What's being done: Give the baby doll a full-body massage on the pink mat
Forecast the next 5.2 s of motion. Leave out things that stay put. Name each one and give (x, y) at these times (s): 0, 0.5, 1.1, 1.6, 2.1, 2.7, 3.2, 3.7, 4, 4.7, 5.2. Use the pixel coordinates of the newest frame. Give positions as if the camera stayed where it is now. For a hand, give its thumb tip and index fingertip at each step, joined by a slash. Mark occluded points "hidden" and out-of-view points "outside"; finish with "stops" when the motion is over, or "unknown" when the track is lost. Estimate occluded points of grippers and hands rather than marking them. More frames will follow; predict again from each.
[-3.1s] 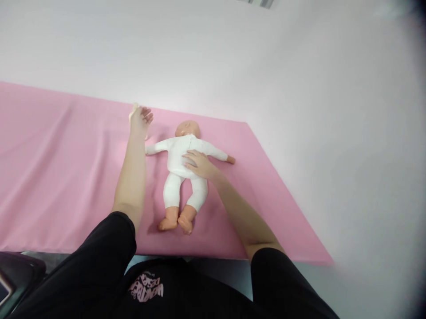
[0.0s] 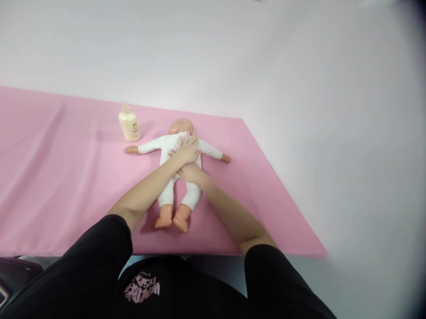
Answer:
left hand: (200, 150)/(199, 139) (187, 151)/(192, 144) (190, 165)/(194, 159) (190, 169)/(195, 169) (188, 159)/(190, 166) (178, 150)/(181, 140) (185, 161)/(189, 162) (181, 149)/(186, 146) (178, 146)/(182, 139) (188, 168)/(194, 165) (184, 149)/(187, 151)
right hand: (166, 165)/(163, 159) (175, 165)/(171, 164) (187, 153)/(185, 141) (180, 152)/(171, 148) (184, 150)/(184, 139) (175, 163)/(181, 150) (182, 153)/(175, 146) (182, 156)/(188, 145) (171, 169)/(166, 161) (179, 156)/(171, 153) (184, 154)/(189, 144)

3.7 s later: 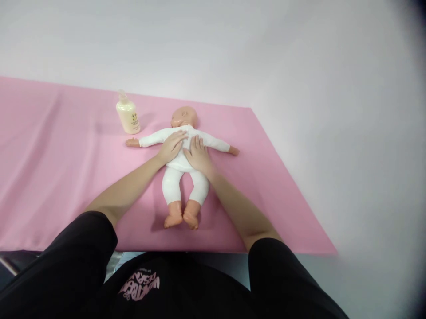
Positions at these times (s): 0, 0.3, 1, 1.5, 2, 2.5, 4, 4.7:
left hand: (183, 141)/(189, 138) (180, 138)/(185, 131) (191, 162)/(198, 158) (187, 142)/(190, 144) (182, 141)/(181, 129) (182, 143)/(186, 134) (184, 141)/(187, 132) (181, 137)/(187, 133)
right hand: (184, 149)/(191, 137) (173, 163)/(168, 155) (182, 149)/(173, 147) (187, 147)/(192, 136) (183, 151)/(182, 141) (181, 152)/(181, 137) (182, 147)/(182, 136) (169, 170)/(165, 159)

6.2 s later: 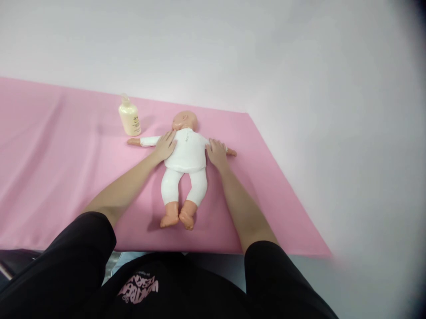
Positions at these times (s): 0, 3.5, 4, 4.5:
right hand: (207, 145)/(209, 139) (191, 160)/(187, 160) unknown

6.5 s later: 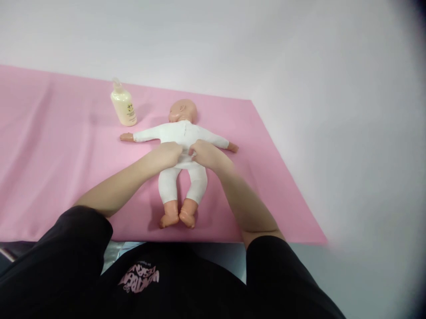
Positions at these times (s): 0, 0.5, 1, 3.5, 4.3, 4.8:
right hand: (195, 156)/(190, 157) (194, 151)/(187, 150) (193, 144)/(187, 141) unknown

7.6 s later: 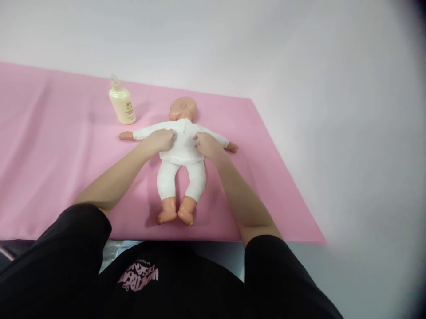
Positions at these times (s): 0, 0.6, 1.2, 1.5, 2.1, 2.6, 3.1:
left hand: (168, 145)/(172, 137) (168, 136)/(171, 131) (179, 149)/(178, 148) unknown
right hand: (200, 144)/(193, 139) (198, 138)/(195, 130) unknown

